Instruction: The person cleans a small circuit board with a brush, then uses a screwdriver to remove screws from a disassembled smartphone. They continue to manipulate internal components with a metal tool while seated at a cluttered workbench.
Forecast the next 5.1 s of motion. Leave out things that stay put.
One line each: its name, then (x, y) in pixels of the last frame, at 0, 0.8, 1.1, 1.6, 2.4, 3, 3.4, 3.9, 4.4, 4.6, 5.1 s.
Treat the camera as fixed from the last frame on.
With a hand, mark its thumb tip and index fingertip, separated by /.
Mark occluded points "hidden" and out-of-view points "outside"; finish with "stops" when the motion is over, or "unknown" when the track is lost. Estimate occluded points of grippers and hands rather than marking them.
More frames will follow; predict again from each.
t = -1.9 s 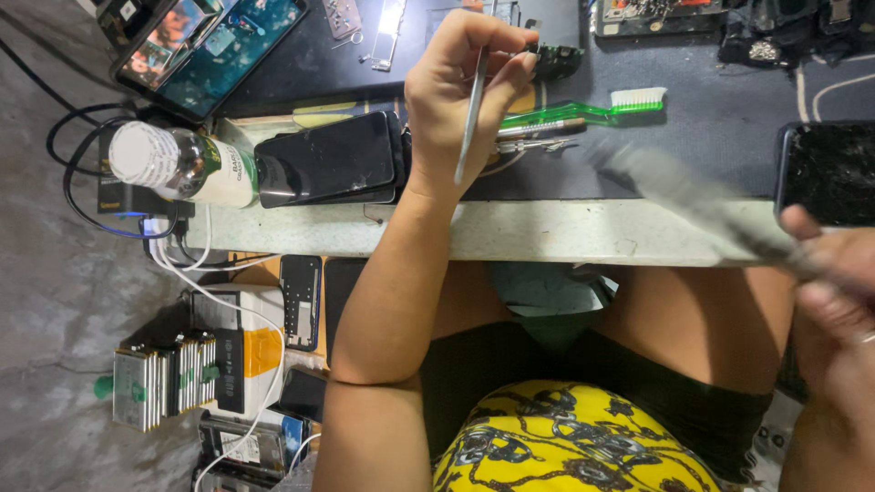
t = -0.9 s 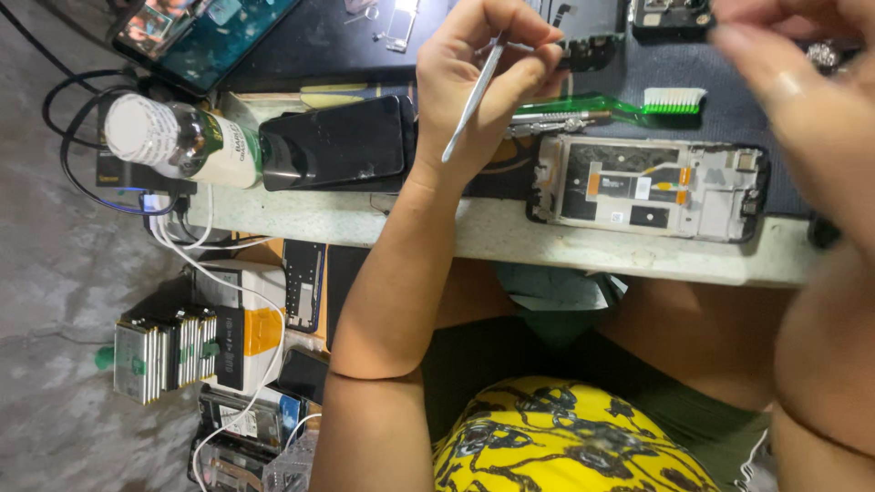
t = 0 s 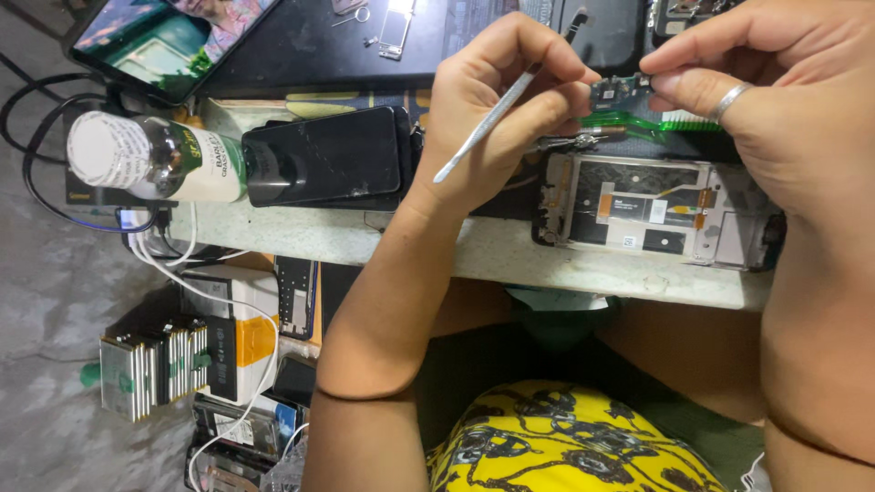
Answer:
small blue circuit board: (619, 92) (624, 86) (627, 86) (624, 81) (626, 77) (618, 82) (611, 94) (653, 39) outside outside (701, 2)
metal tweezers: (499, 109) (504, 107) (504, 107) (501, 108) (509, 98) (508, 97) (529, 104) (498, 114) (529, 108) (543, 106) (584, 98)
green toothbrush: (622, 122) (622, 122) (622, 122) (622, 122) (622, 122) (622, 122) (622, 122) (622, 122) (622, 122) (622, 122) (604, 122)
left hand: (573, 87)/(571, 83) (571, 89)/(568, 75) (569, 90)/(567, 75) (577, 89)/(576, 69) (567, 94)/(577, 56) (569, 88)/(571, 63) (586, 102)/(584, 75) (554, 65)/(570, 24) (592, 135)/(537, 122) (579, 104)/(529, 108) (572, 127)/(576, 117)
right hand: (664, 77)/(658, 56) (679, 61)/(666, 39) (690, 54)/(673, 35) (671, 73)/(683, 30) (666, 91)/(680, 27) (663, 95)/(670, 37) (643, 110)/(645, 52) (671, 65)/(690, 9) (777, 3)/outside (761, 14)/(775, 11) (709, 32)/outside

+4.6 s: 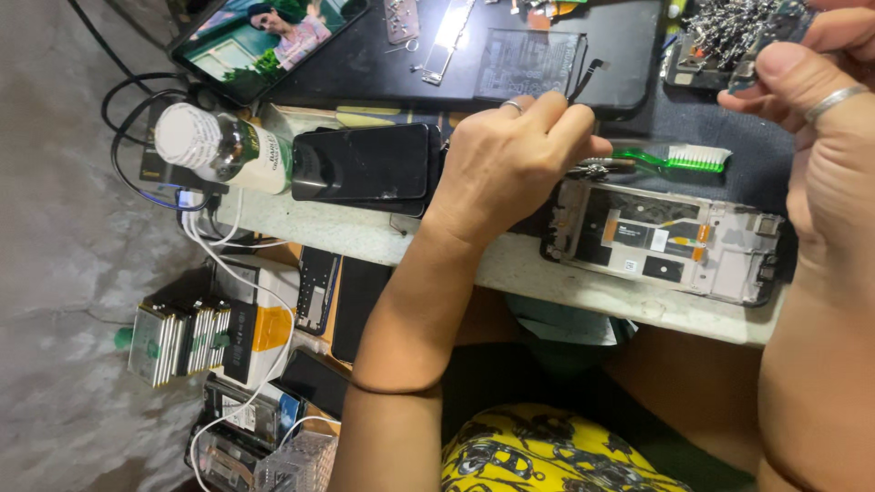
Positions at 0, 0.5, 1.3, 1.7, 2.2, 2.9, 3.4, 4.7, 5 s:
small blue circuit board: (768, 48) (729, 63) (648, 86) (636, 86) (638, 92) (638, 90) (634, 95) (629, 102) (622, 111)
metal tweezers: (580, 134) (614, 130) stops
green toothbrush: (626, 153) (631, 158) (562, 53) (570, 74) (586, 123) (592, 118) (586, 137) (599, 73) (613, 96)
left hand: (610, 140)/(564, 138) (601, 160)/(606, 151) (555, 86)/(542, 46) (538, 100)/(553, 82) (546, 172)/(570, 117) (563, 155)/(580, 89) (555, 173)/(571, 117) (615, 112)/(599, 121) (609, 129)/(601, 122)
right hand: (785, 79)/(798, 78) (734, 89)/(774, 40) (654, 97)/(669, 74) (643, 104)/(655, 81) (641, 98)/(648, 94) (638, 101)/(648, 98) (643, 100)/(652, 100) (631, 119)/(647, 86) (636, 120)/(651, 106)

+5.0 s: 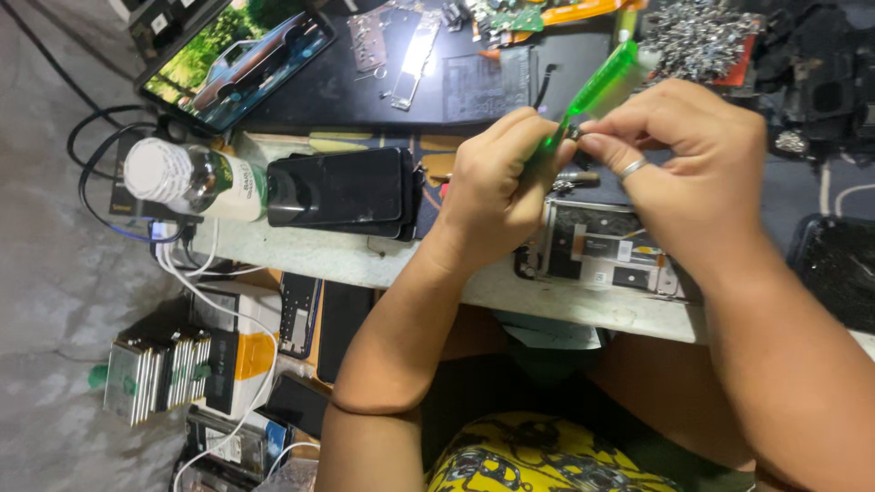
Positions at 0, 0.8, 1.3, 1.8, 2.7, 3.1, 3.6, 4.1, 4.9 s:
small blue circuit board: (576, 133) (578, 151) (580, 149) (575, 140) (629, 107) (629, 109) (626, 107) (620, 103) (625, 99)
green toothbrush: (565, 120) (523, 106) (522, 104) (529, 100) (582, 105) (584, 113) (570, 99) (538, 78) (526, 65)
left hand: (565, 150)/(557, 144) (562, 150)/(548, 163) (564, 147)/(553, 157) (562, 137)/(555, 147) (545, 140)/(568, 106) (542, 156)/(579, 111) (541, 134)/(567, 101) (515, 112)/(523, 74) (499, 112)/(507, 70)
right hand: (589, 140)/(601, 128) (716, 82)/(714, 85) (833, 105)/(828, 118) (583, 157)/(583, 133) (624, 116)/(647, 113) (627, 121)/(646, 120) (632, 125)/(651, 125) (636, 122)/(637, 131) (626, 123)/(644, 99)

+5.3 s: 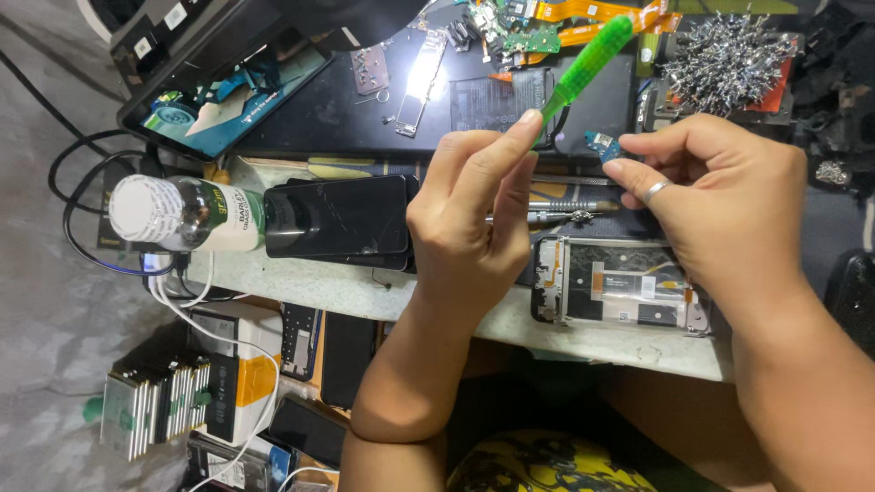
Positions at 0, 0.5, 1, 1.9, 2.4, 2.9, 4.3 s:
small blue circuit board: (606, 148) (614, 145) (620, 142) (617, 152) (589, 194) (613, 170) (581, 129)
green toothbrush: (547, 113) (571, 172) (550, 142) (548, 139) (611, 245) (568, 256) (505, 274)
left hand: (518, 165)/(524, 130) (537, 228)/(556, 171) (511, 214)/(541, 152) (507, 196)/(531, 152) (569, 218)/(590, 185) (547, 222)/(567, 202) (544, 254)/(528, 215)
right hand: (615, 167)/(625, 148) (625, 154)/(633, 143) (625, 158)/(635, 145) (628, 165)/(634, 155) (618, 205)/(622, 182) (634, 175)/(646, 147) (711, 150)/(712, 124)

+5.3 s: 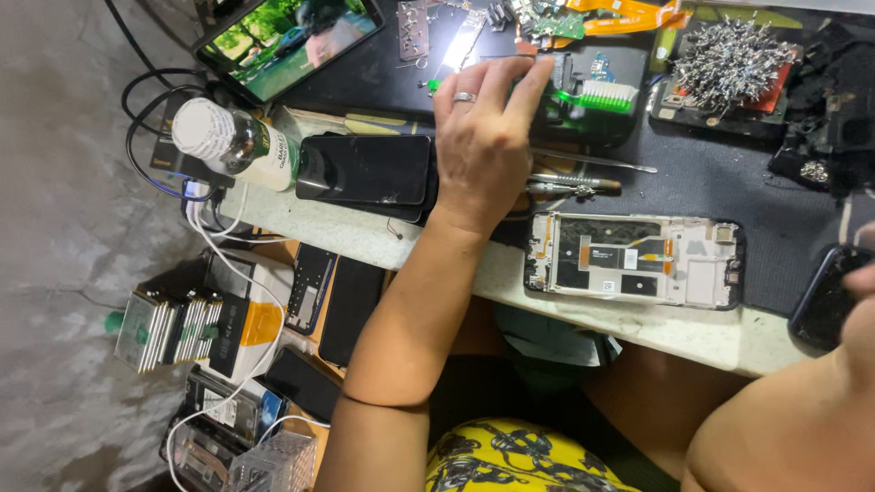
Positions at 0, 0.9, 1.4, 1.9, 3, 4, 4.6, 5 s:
green toothbrush: (540, 92) (543, 71) (525, 82) stops
left hand: (519, 102)/(545, 56) (521, 86)/(537, 67) (533, 268)/(557, 246) (514, 265)/(527, 258) (582, 303)/(583, 275) (603, 280)/(597, 258) (597, 276)/(593, 262) (606, 290)/(603, 252)
right hand: (725, 227)/(735, 220) (677, 301)/(696, 227) (644, 301)/(661, 231) (655, 297)/(673, 240) (659, 307)/(671, 250) (645, 277)/(652, 271) (648, 260)/(648, 260) (652, 261)/(653, 258)

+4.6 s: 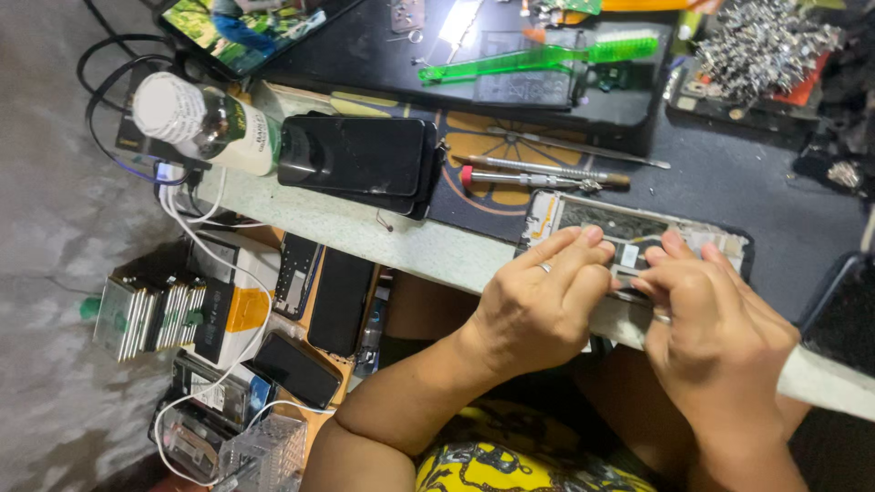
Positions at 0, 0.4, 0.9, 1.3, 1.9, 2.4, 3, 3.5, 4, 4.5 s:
disassembled smartphone frame with screen: (636, 251) (638, 258) (629, 257) (633, 278) (630, 276) (627, 268) (629, 263) (624, 264) (628, 266) (630, 261)
left hand: (603, 282)/(599, 267) (614, 299)/(612, 258) (605, 278)/(611, 266) (614, 267)/(610, 266) (555, 265)/(555, 232) (568, 284)/(568, 249) (608, 288)/(593, 252) (560, 312)/(563, 267) (569, 288)/(572, 281) (569, 283)/(572, 271)
right hand: (659, 265)/(660, 267) (663, 266)/(665, 265) (653, 264)/(662, 265) (642, 249)/(663, 264) (617, 269)/(632, 262) (614, 266)/(628, 266) (614, 258)/(630, 261) (612, 260)/(626, 263) (612, 266)/(627, 264) (611, 255)/(636, 266)

